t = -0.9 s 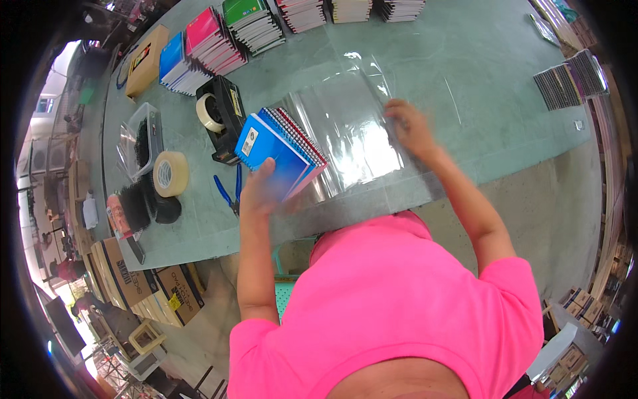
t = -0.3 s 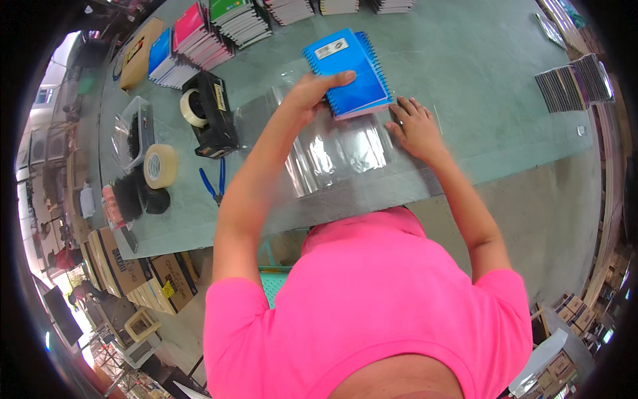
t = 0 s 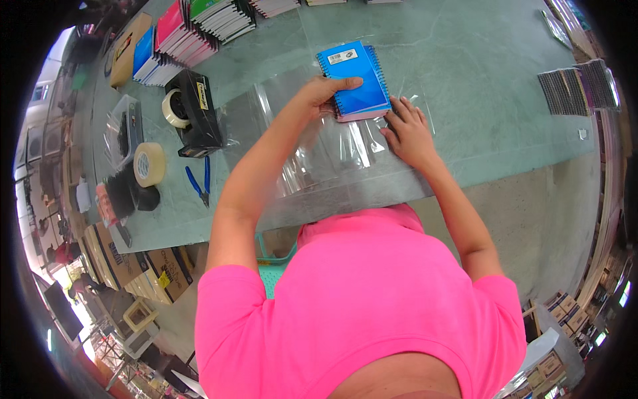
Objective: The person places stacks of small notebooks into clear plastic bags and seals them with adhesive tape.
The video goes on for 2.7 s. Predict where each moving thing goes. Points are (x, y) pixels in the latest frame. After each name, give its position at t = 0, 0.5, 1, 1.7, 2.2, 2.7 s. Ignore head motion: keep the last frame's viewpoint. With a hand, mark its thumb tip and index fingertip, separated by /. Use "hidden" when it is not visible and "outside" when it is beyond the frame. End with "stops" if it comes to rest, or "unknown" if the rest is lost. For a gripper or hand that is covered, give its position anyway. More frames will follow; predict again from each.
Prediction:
clear plastic wrapping sheet: (369, 118) (369, 118) (369, 118) (369, 118) (385, 107) (379, 102)
left hand: (361, 84)/(352, 82) (361, 88)/(343, 78) (343, 71)/(316, 66) (322, 111)/(327, 108) (332, 119)/(335, 112) (335, 62)/(319, 54)
right hand: (387, 126)/(388, 109) (384, 87)/(377, 73) (365, 73)/(371, 56) (402, 90)/(415, 72) (418, 114)/(419, 104) (404, 93)/(410, 104)

